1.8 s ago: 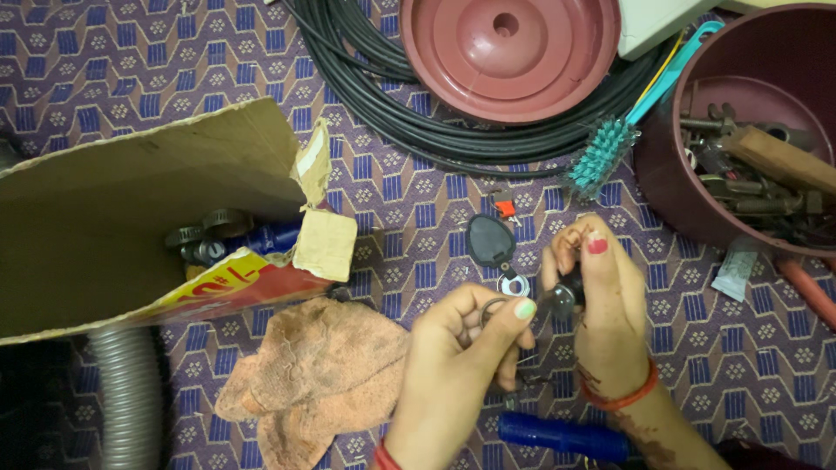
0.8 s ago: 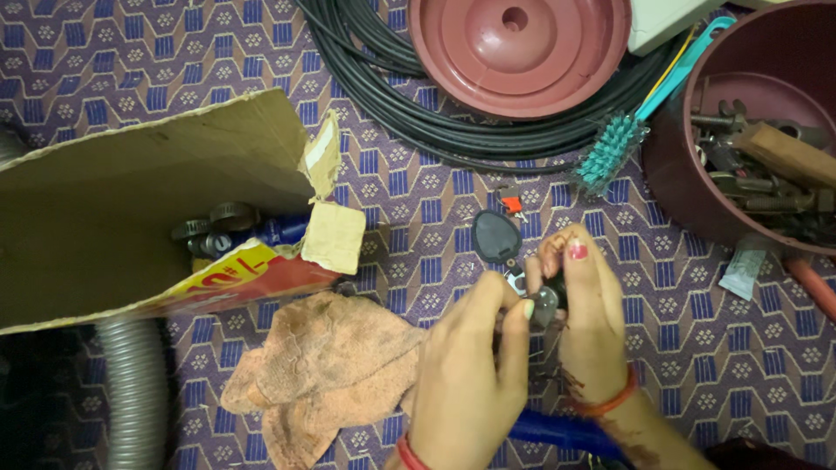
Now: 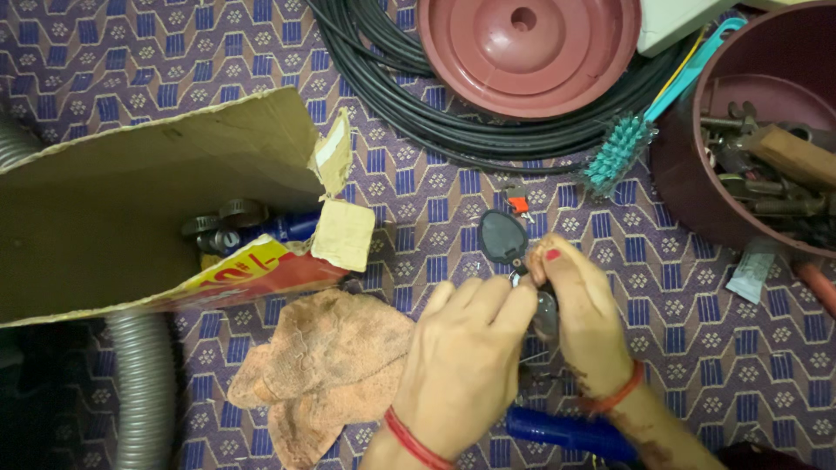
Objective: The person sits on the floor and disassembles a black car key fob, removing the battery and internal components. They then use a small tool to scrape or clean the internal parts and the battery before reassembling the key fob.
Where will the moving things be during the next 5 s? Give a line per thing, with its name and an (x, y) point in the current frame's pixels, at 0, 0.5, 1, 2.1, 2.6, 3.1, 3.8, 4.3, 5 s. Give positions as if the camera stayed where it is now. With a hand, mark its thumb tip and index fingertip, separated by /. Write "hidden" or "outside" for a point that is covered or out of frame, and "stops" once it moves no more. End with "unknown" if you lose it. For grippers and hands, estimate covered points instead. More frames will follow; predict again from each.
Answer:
black lock cylinder with metal tab: (546, 311) (555, 304) (551, 278) (555, 278) (543, 283) (544, 291) (552, 281) (566, 276) (596, 299)
bunch of keys on ring: hidden hidden (482, 321) (502, 334) (501, 331) (495, 323) (485, 310) (502, 316) (544, 356)
left hand: (514, 328)/(528, 302) (519, 324)/(528, 310) (521, 293)/(505, 292) (536, 303)/(519, 306) (530, 308)/(509, 311) (512, 324)/(517, 312) (515, 291)/(512, 274) (532, 308)/(522, 306) (555, 317)/(555, 334)
right hand: (554, 251)/(541, 281) (534, 258)/(525, 288) (564, 248)/(545, 254) (568, 262)/(554, 242) (549, 257)/(544, 243) (534, 265)/(516, 253) (548, 247)/(530, 233) (567, 241)/(559, 224) (640, 207)/(589, 223)

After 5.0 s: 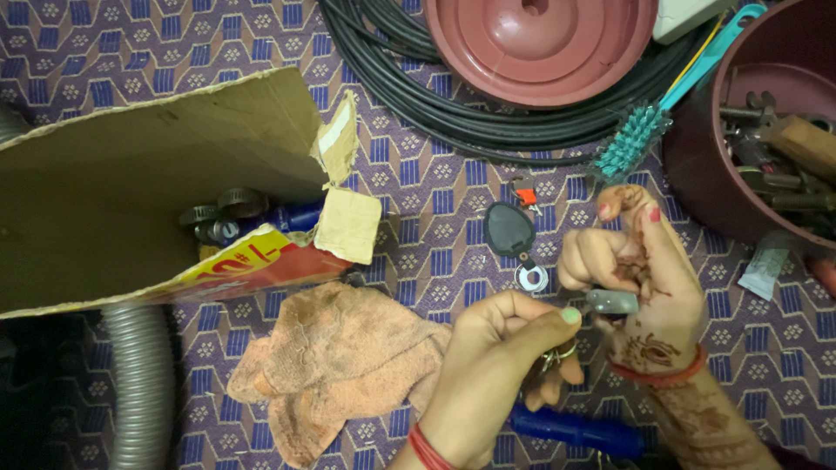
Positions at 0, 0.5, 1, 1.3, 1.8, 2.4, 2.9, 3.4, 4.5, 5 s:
black lock cylinder with metal tab: (610, 299) (608, 308) (611, 311) (611, 315) (608, 317) (612, 321) (619, 310) (620, 304) (513, 261) (517, 268)
bunch of keys on ring: (555, 356) (550, 363) (537, 357) (541, 356) (554, 358) (581, 327) (594, 314) hidden (386, 250) (386, 250)
left hand: (568, 317)/(566, 334) (566, 319)/(562, 336) (556, 313)/(557, 337) (559, 317)/(556, 341) (568, 324)/(560, 330) (559, 334)/(569, 325) (584, 330)/(574, 325) (546, 303)/(539, 298) (522, 297)/(508, 245) (519, 296)/(515, 258)
right hand: (660, 204)/(605, 220) (655, 208)/(595, 226) (659, 209)/(595, 230) (661, 213)/(593, 231) (635, 215)/(575, 241) (638, 212)/(578, 236) (622, 205)/(584, 218) (592, 213)/(564, 218) (545, 260)/(519, 208) (542, 298)/(540, 226)

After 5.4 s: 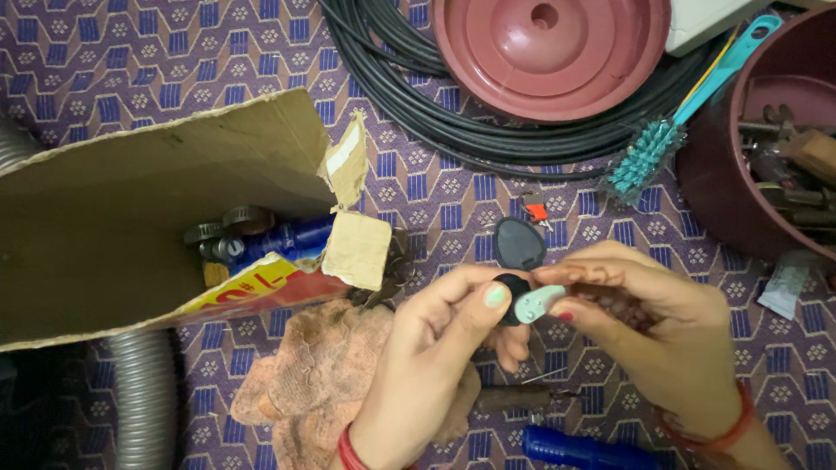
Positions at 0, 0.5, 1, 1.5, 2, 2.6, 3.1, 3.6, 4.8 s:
black lock cylinder with metal tab: (522, 299) (527, 298) (512, 281) (511, 278) (502, 279) (515, 279) (503, 281) (512, 292) (514, 282)
left hand: (493, 295)/(523, 291) (499, 293)/(528, 286) (507, 290)/(508, 267) (512, 293)/(506, 264) (510, 296)/(495, 258) (516, 306)/(511, 270) (514, 305)/(496, 267) (529, 318)/(513, 274) (526, 305)/(504, 279)
right hand: (563, 310)/(550, 272) (562, 307)/(557, 264) (548, 297)/(557, 277) (546, 295)/(545, 276) (534, 296)/(529, 276) (536, 280)/(512, 273) (533, 284)/(510, 289) (532, 274)/(505, 268) (540, 267)/(507, 250)

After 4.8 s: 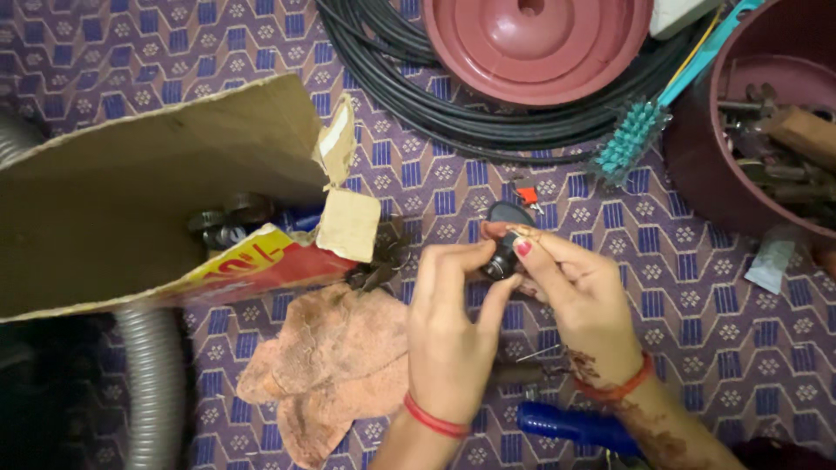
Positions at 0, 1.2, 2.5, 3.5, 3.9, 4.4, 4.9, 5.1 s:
black lock cylinder with metal tab: (503, 258) (483, 235) (519, 247) (525, 280) (520, 291) (502, 279) (529, 275) (522, 280)
orange cloth: (334, 363) (334, 363) (334, 363) (394, 338) (390, 339) (406, 339) (397, 330) (382, 341)
left hand: (514, 279)/(491, 254) (494, 257)/(468, 244) (485, 275)/(467, 250) (506, 299)/(500, 294) (510, 306)/(499, 296) (494, 294)/(494, 295) (474, 265)/(447, 273) (479, 261)/(488, 273)
right hand: (529, 244)/(497, 230) (516, 253)/(485, 241) (513, 264)/(520, 214) (534, 249)/(509, 271) (530, 261)/(513, 272) (507, 278)/(503, 262) (543, 245)/(511, 260) (535, 252)/(500, 250)

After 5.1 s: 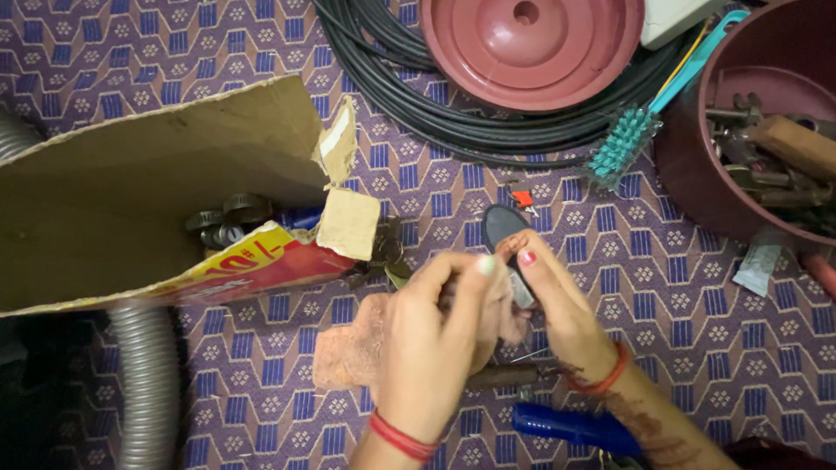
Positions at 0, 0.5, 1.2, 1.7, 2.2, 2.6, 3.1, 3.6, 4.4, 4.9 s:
black lock cylinder with metal tab: (519, 283) (530, 290) (541, 290) (526, 283) (509, 274) (531, 277) (522, 246) (526, 248) (607, 320) (608, 329)
orange cloth: (379, 342) (383, 343) (392, 337) (403, 337) (476, 357) (491, 352) (489, 340) (488, 349) outside outside
left hand: (476, 263)/(485, 276) (513, 311)/(508, 294) (520, 321)/(515, 281) (507, 296)/(499, 283) (475, 280)/(497, 284) (522, 308)/(515, 274) (498, 272)/(499, 270) (481, 248)/(487, 254) outside/(469, 466) outside
right hand: (532, 256)/(497, 253) (528, 256)/(508, 279) (534, 258)/(518, 279) (528, 256)/(516, 261) (511, 282)/(504, 261) (529, 242)/(506, 256) (523, 252)/(516, 237) (523, 262)/(522, 228) (616, 332)/(605, 300) (622, 354)/(608, 308)

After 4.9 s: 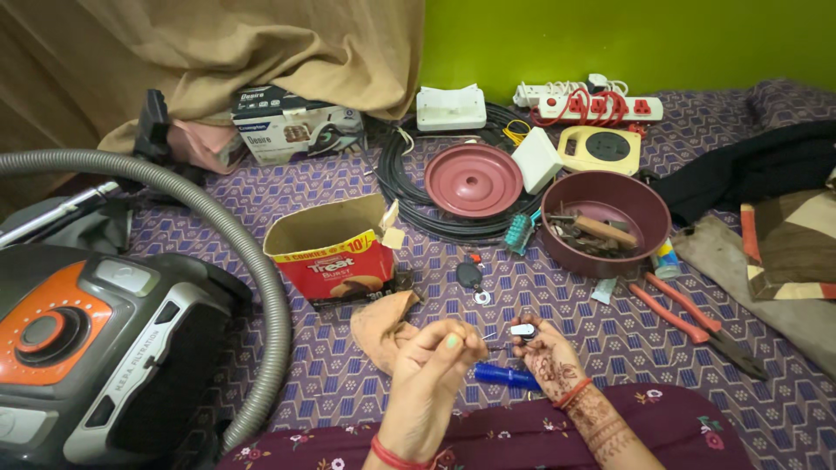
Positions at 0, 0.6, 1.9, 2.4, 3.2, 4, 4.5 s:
black lock cylinder with metal tab: (524, 330) (519, 335) (502, 338) (498, 339) (498, 340) (495, 338) (490, 344)
left hand: (454, 337)/(465, 337) (461, 346)/(458, 344) (488, 342)/(482, 336) (488, 342)/(480, 337) stops
right hand: (532, 343)/(523, 320) (529, 344)/(520, 321) (511, 335)/(492, 334) (504, 348)/(492, 325) (504, 342)/(491, 330) stops

